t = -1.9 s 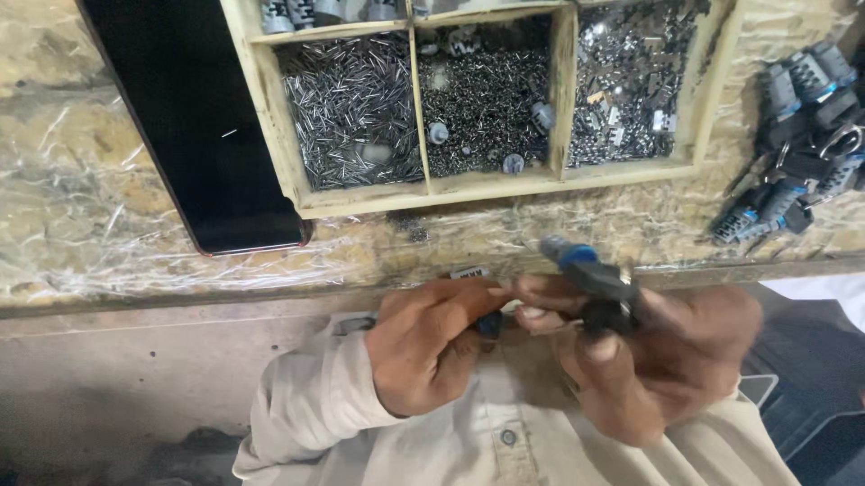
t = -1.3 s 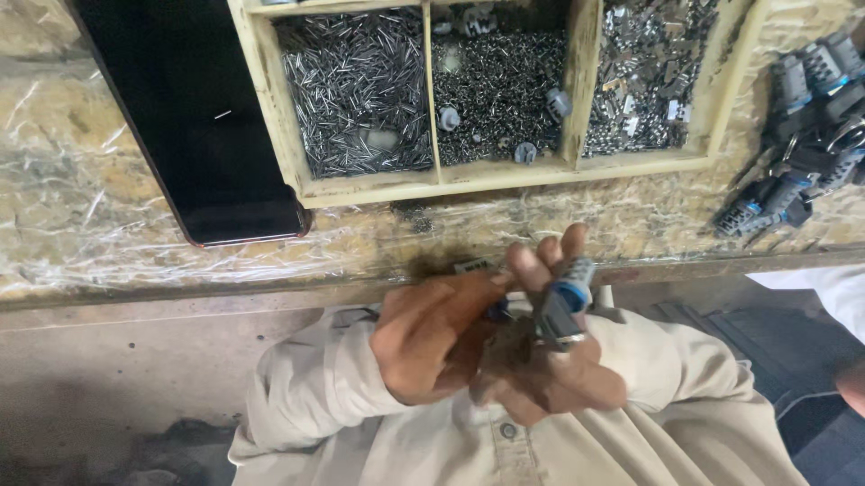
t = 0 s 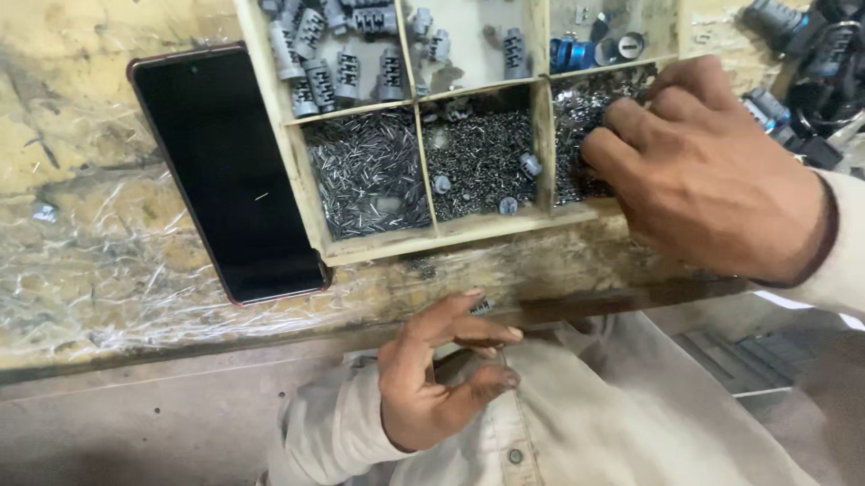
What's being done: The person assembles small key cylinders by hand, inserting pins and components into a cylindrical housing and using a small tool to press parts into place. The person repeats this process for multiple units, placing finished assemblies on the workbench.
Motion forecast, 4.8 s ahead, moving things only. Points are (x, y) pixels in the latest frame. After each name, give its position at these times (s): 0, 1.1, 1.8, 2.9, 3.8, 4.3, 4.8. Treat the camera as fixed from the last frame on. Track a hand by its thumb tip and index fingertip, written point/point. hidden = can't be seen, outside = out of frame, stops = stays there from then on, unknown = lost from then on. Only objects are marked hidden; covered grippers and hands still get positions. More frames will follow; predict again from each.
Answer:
small metal lock plate: hidden (537, 357) (469, 381) (482, 393) (468, 358) (505, 352) (516, 358)
left hand: (508, 378)/(463, 296) (522, 381)/(531, 364) (451, 375)/(457, 367) (469, 386)/(475, 377) (457, 356)/(461, 349) (496, 359)/(491, 354) (509, 365)/(502, 360)
right hand: (627, 184)/(613, 156) (601, 370)/(559, 358) (497, 274)/(488, 251) (526, 290)/(518, 270) (549, 282)/(547, 275) (536, 349)/(533, 336) (554, 348)/(544, 344)

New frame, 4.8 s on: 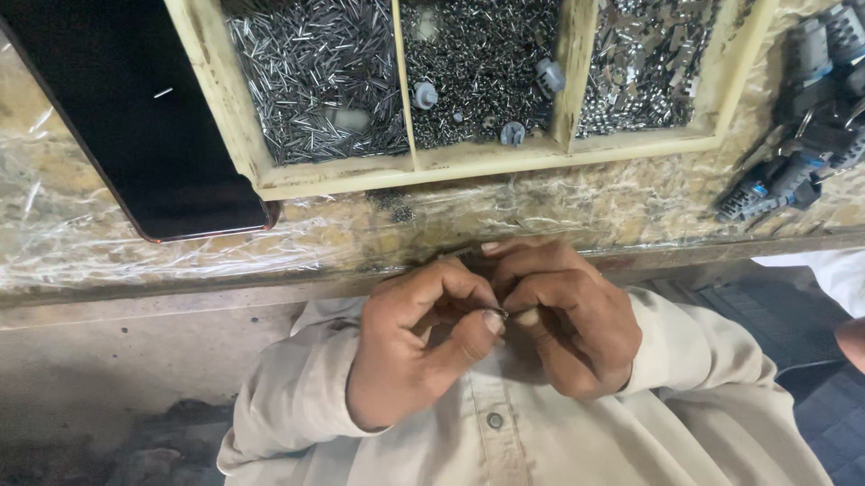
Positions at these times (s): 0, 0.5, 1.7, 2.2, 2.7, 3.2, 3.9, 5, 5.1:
grey slotted lock cylinder: (461, 257) (461, 257) (461, 257) (461, 257) (461, 257) (461, 257) (461, 257) (513, 300) (533, 326)
small metal lock plate: (500, 313) (455, 325) (450, 292) (426, 303) (477, 305) (477, 306) (486, 316) (429, 345) (431, 347)
left hand: (491, 322)/(483, 315) (448, 315)/(449, 303) (436, 299)/(434, 288) (423, 307)/(433, 295) (467, 304)/(468, 294) (472, 309)/(473, 300) (481, 313)/(474, 301) (420, 337)/(421, 330) (430, 342)/(434, 333)
right hand: (543, 304)/(534, 301) (447, 249)/(429, 221) (419, 150)/(375, 122) (479, 320)/(522, 283) (511, 289)/(522, 294) (506, 302)/(516, 299) (497, 310)/(508, 294) (503, 321)/(482, 288) (536, 339)/(501, 307)

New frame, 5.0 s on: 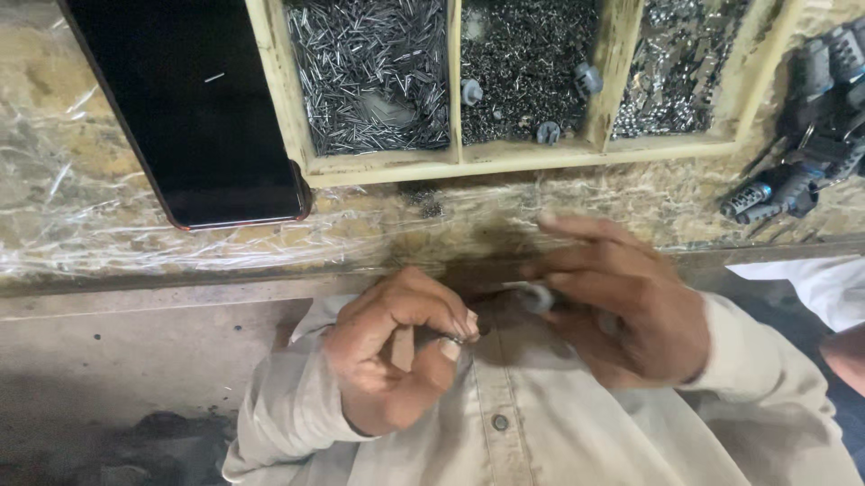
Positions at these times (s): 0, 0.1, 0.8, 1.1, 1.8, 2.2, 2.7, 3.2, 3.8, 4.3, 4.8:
grey slotted lock cylinder: (535, 297) (552, 323) (519, 332) (514, 353) (476, 411) (519, 350) (524, 335) (520, 339) hidden hidden (522, 354)
blue cylinder cap: hidden hidden hidden hidden hidden outside outside (638, 41) (581, 279) (504, 305) (499, 312)
small metal lock plate: (456, 339) (458, 341) (506, 333) (498, 348) hidden hidden hidden hidden hidden hidden hidden
left hand: (445, 332)/(449, 324) (456, 336)/(461, 326) (490, 341)/(491, 330) (488, 364)/(479, 352) (471, 388)/(478, 375) (506, 354)/(511, 342) (512, 345)/(524, 330) (512, 345)/(519, 331) (496, 289)/(500, 276) (484, 300)/(488, 284) (511, 355)/(513, 311)
right hand: (522, 318)/(504, 285) (552, 337)/(521, 304) (536, 326)/(534, 299) (536, 346)/(520, 312) (688, 127)/(682, 126) outside outside outside (590, 256)/(581, 210) (524, 306)/(534, 276) (542, 357)/(555, 352)

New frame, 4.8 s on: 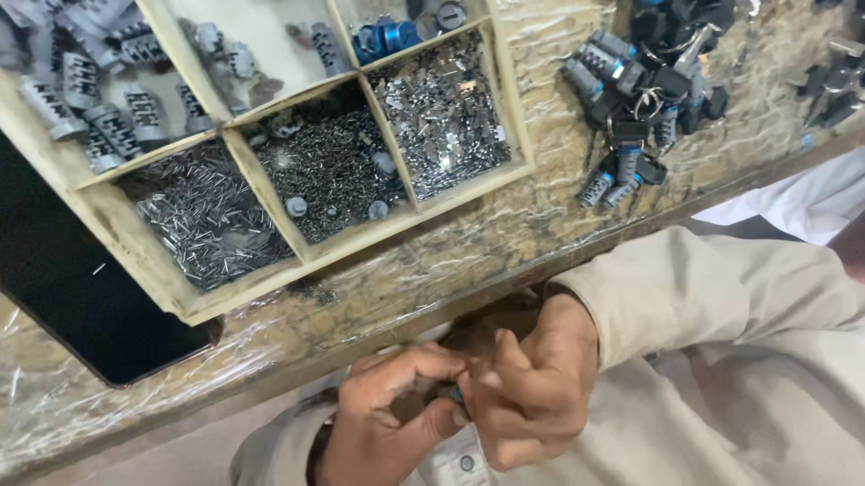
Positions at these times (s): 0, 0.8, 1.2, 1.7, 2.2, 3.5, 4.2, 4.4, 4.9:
grey slotted lock cylinder: (456, 393) (420, 377) (419, 359) hidden hidden hidden hidden hidden hidden
blue cylinder cap: (435, 358) (423, 374) (430, 355) hidden hidden hidden hidden hidden hidden
black keys on ring with lock cylinder: hidden (685, 188) (507, 257) (468, 317) hidden hidden hidden hidden hidden
small metal lock plate: hidden hidden hidden hidden hidden hidden hidden (430, 377) (403, 387)
left hand: (460, 395)/(449, 352) (426, 375)/(426, 346) (405, 363)/(397, 344) (438, 388)/(393, 348) (425, 415)/(300, 304) (447, 399)/(411, 348) (476, 415)/(458, 393) (437, 387)/(419, 384) (402, 386)/(400, 369)
right hand: (458, 393)/(466, 385) (687, 193)/(691, 158) (513, 327)/(476, 293) (452, 363)/(429, 334) outside (502, 327)/(480, 338) (492, 397)/(451, 382) (453, 284)/(448, 259) (452, 263)/(448, 252)

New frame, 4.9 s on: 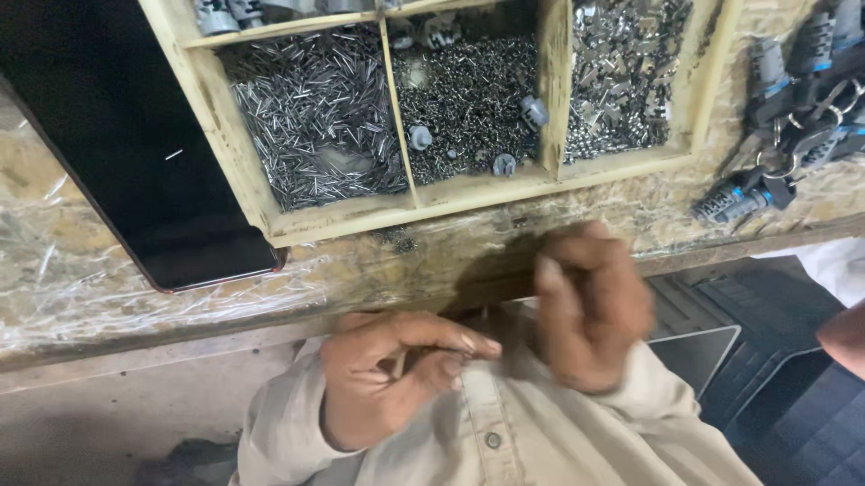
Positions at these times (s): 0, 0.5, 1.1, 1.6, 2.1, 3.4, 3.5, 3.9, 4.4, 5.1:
small metal lock plate: (466, 356) (498, 321) (502, 329) (472, 318) (441, 308) (450, 300) (462, 300) (464, 319) (492, 329) (503, 328)
left hand: (464, 356)/(467, 338) (485, 331)/(480, 326) (489, 330)/(483, 321) (461, 327)/(458, 313) (437, 312)/(446, 301) (445, 306)/(449, 293) (449, 307)/(453, 290) (463, 325)/(460, 317) (486, 330)/(483, 312) (497, 331)/(495, 315)
right hand: (545, 240)/(546, 228) (530, 317)/(534, 309) (531, 311)/(524, 310) (424, 190)/(394, 157) (391, 288)/(387, 224) (397, 171)/(383, 145) (393, 168)/(394, 155) (480, 319)/(492, 309) (522, 318)/(531, 310) (502, 326)/(539, 309)

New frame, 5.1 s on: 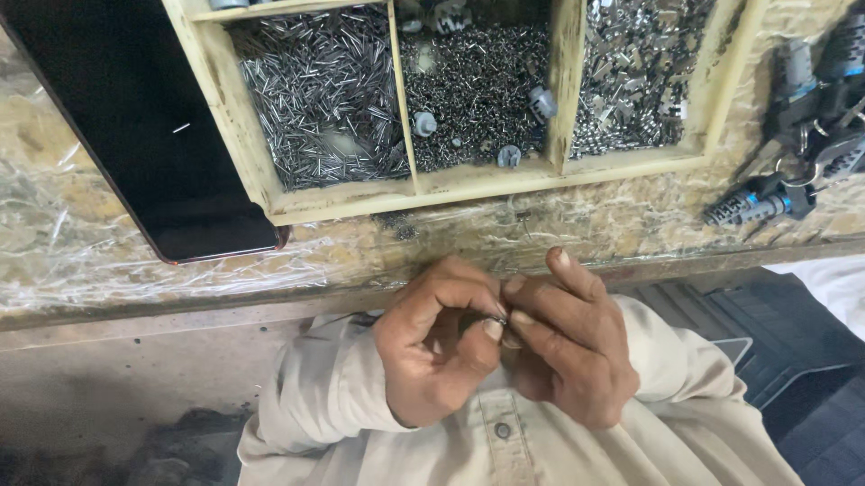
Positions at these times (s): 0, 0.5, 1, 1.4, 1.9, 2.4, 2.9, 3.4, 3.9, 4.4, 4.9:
grey slotted lock cylinder: hidden hidden hidden hidden hidden hidden (526, 161) (525, 317) (516, 355) hidden hidden
small metal lock plate: (499, 321) (488, 317) (465, 310) (480, 297) (481, 294) (488, 292) (476, 312) (488, 333) (499, 353) hidden hidden
left hand: (493, 324)/(492, 309) (474, 321)/(480, 311) (454, 314)/(459, 296) (467, 299)/(474, 288) (471, 291)/(477, 283) (475, 293)/(481, 283) (465, 318)/(469, 310) (469, 334)/(475, 328) (485, 359)/(478, 353) (523, 374)/(525, 331) (503, 326)/(503, 325)
right hand: (498, 320)/(537, 305) (507, 339)/(514, 309) (478, 321)/(489, 298) outside outside outside (513, 157)/(482, 142) (536, 312)/(541, 274) (517, 350)/(530, 320) (513, 365)/(511, 346) outside

